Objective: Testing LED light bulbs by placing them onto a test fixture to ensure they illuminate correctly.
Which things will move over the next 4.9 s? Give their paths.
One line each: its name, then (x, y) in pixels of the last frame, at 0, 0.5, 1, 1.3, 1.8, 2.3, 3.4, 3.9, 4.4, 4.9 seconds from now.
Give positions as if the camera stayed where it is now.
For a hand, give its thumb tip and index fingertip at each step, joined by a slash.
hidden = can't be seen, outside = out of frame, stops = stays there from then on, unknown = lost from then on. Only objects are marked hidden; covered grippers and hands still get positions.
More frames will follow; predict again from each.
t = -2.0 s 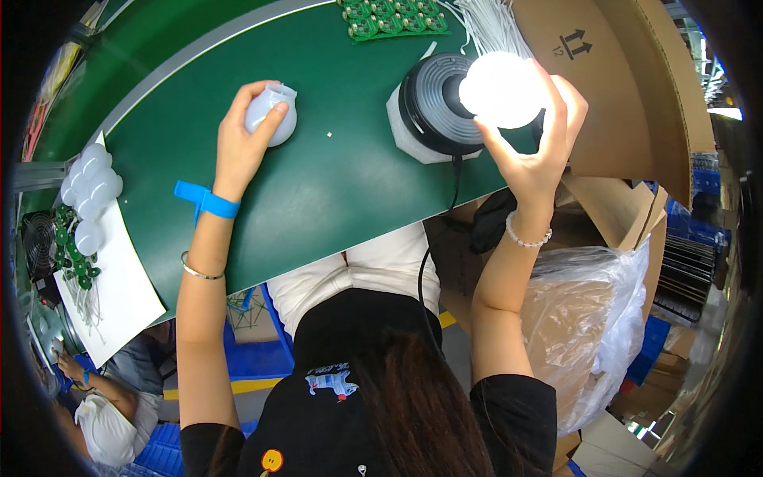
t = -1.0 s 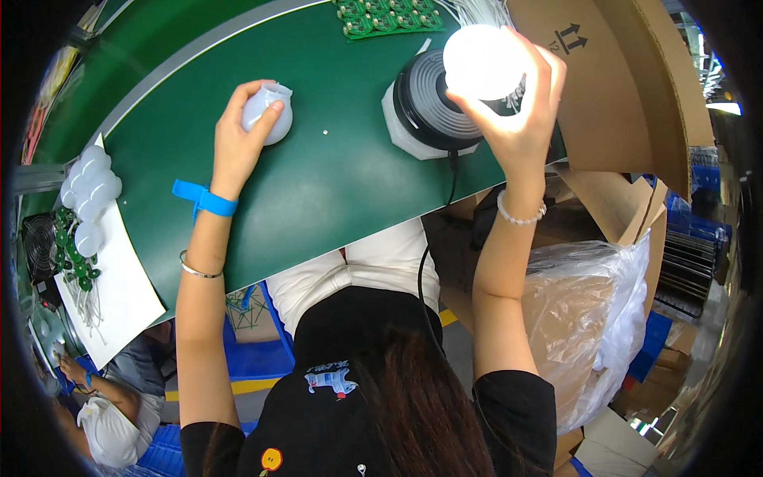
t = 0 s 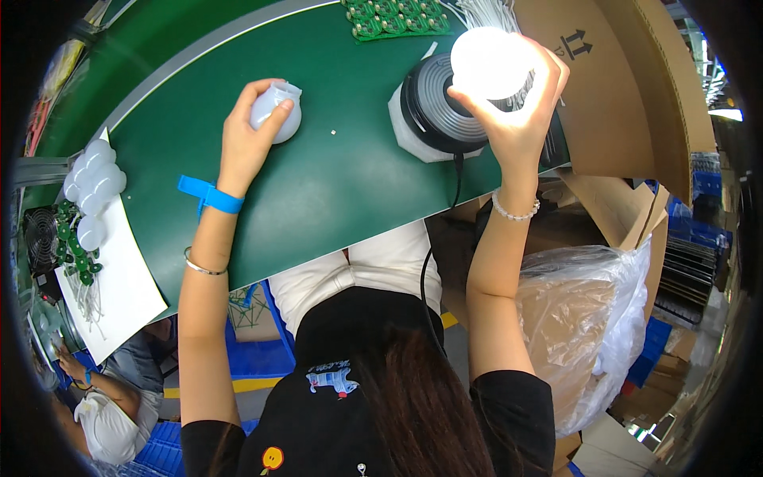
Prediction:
white globe bulb: (490, 63) (502, 69) (495, 63) (499, 69) (279, 40) (117, 234) (104, 231) stops
white globe bulb: (275, 113) (275, 112) (277, 113) (279, 113) (298, 103) (282, 94) (275, 98) (252, 84) (258, 82) (220, 99)
right hand: (453, 90)/(519, 42) (454, 85)/(534, 52) (524, 88)/(522, 36) (489, 101)/(522, 47) (256, 99)/outside (130, 238)/(96, 232) (128, 268)/(103, 254) (241, 114)/(248, 53) (223, 118)/(270, 33) (227, 145)/(234, 73)

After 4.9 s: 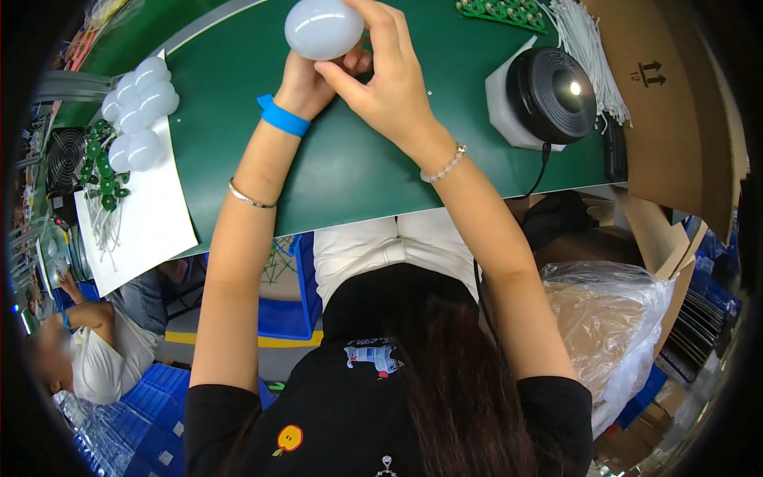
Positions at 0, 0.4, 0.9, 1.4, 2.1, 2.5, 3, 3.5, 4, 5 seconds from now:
white globe bulb: (323, 27) (342, 54) (362, 45) (388, 37) (390, 35) (376, 45) (372, 57) (401, 76) (611, 99) (602, 90)
left hand: (322, 24)/(356, 32) (340, 35)/(370, 44) (353, 36)/(382, 46) (356, 19)/(381, 21) (356, 16)/(389, 17) (346, 29)/(367, 27) (342, 24)/(367, 35) (372, 31)/(401, 58) (410, 68)/(415, 84) (411, 72)/(413, 86)
right hand: (323, 73)/outside (368, 102)/(379, 52) (459, 320)/(456, 316) (438, 314)/(431, 305) (406, 284)/(416, 283) (467, 280)/(479, 291) (588, 221)/(567, 243) (381, 101)/(417, 28) (608, 116)/(644, 94) (588, 119)/(631, 86)

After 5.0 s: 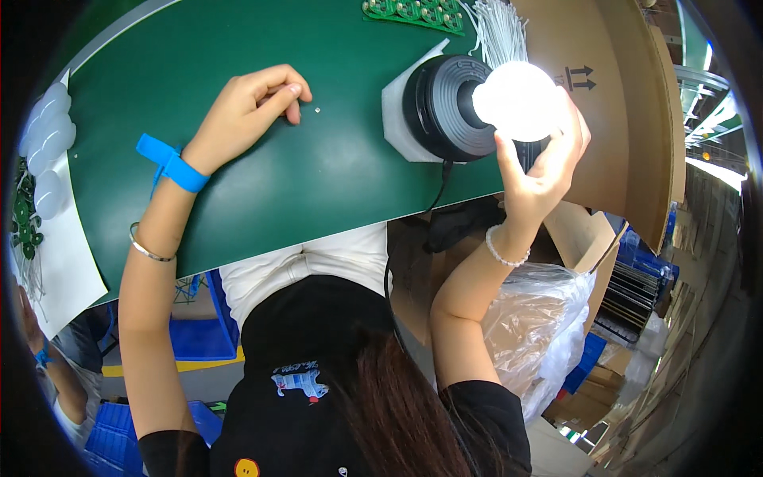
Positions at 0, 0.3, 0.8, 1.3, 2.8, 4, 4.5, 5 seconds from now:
right hand: (499, 133)/(556, 99) (490, 107)/(557, 75) (482, 130)/(556, 91) (491, 118)/(556, 79) (482, 101)/(560, 74) (477, 103)/(551, 71) (479, 114)/(555, 86) (490, 116)/(553, 82)

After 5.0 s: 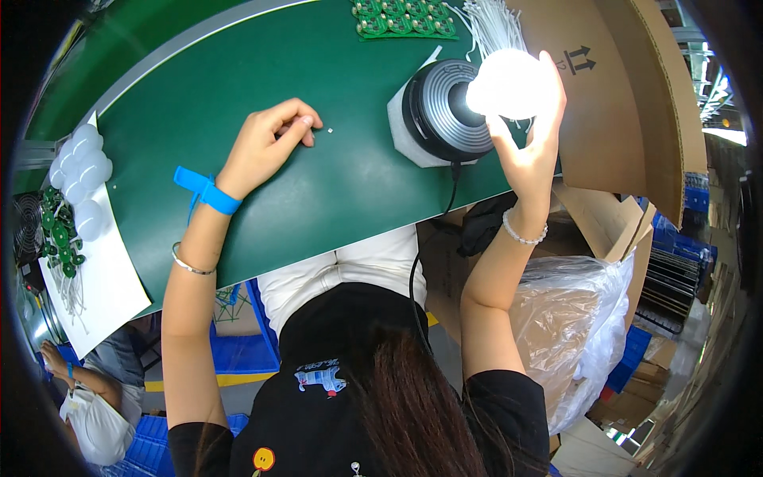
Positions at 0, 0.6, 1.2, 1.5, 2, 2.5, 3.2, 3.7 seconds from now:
white globe bulb: (510, 83) (505, 77) (501, 104) (504, 80) (469, 79) (117, 204) (59, 220) hidden
left hand: (311, 120)/(314, 126) (310, 121)/(313, 127) (309, 121)/(314, 128) (310, 121)/(315, 128) (322, 125)/(328, 128) (337, 122)/(331, 85) (346, 124)/(341, 85) unknown
right hand: (487, 113)/(540, 68) (463, 97)/(539, 57) (474, 130)/(537, 87) (453, 100)/(538, 56) (432, 112)/(495, 26) (150, 197)/(112, 183) (93, 218)/(59, 194) (77, 213)/(68, 210)

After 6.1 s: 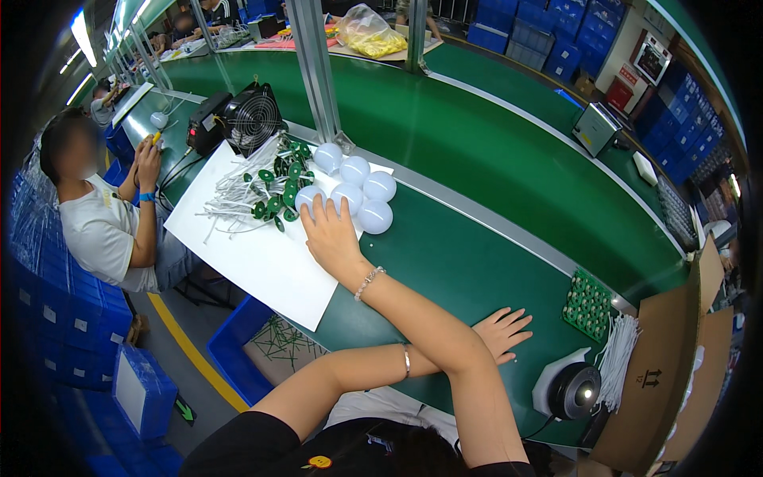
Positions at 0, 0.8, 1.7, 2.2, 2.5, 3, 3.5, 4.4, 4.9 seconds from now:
right hand: (312, 232)/(307, 204) (478, 139)/(458, 184) (323, 215)/(304, 188) (317, 219)/(315, 188) (337, 245)/(321, 225) (309, 211)/(305, 174) (315, 208)/(311, 183) (458, 428)/(467, 422) unknown

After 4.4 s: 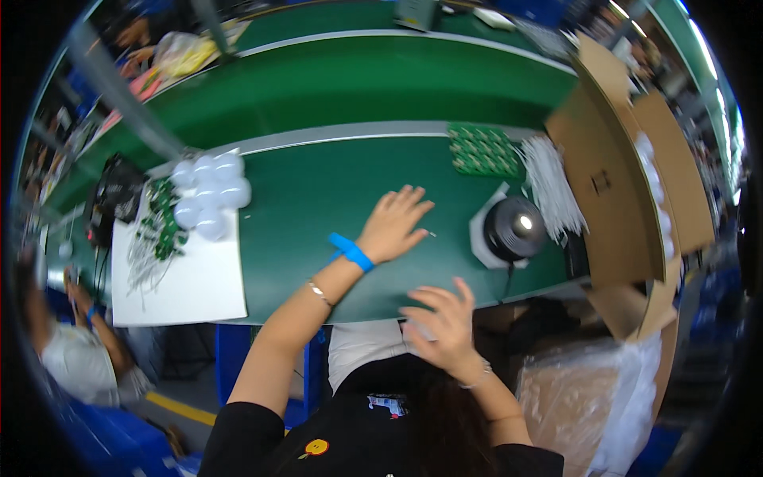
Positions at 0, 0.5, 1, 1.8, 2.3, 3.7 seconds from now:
left hand: (423, 233)/(429, 203) (407, 218)/(422, 196) (397, 214)/(410, 193) (632, 410)/(635, 412) (633, 401)/(641, 400) (504, 260)/(508, 239)
right hand: (412, 326)/(413, 315) (610, 439)/(606, 436) (605, 419)/(603, 420) (609, 420)/(606, 420) (592, 417)/(589, 424) (502, 344)/(508, 267)

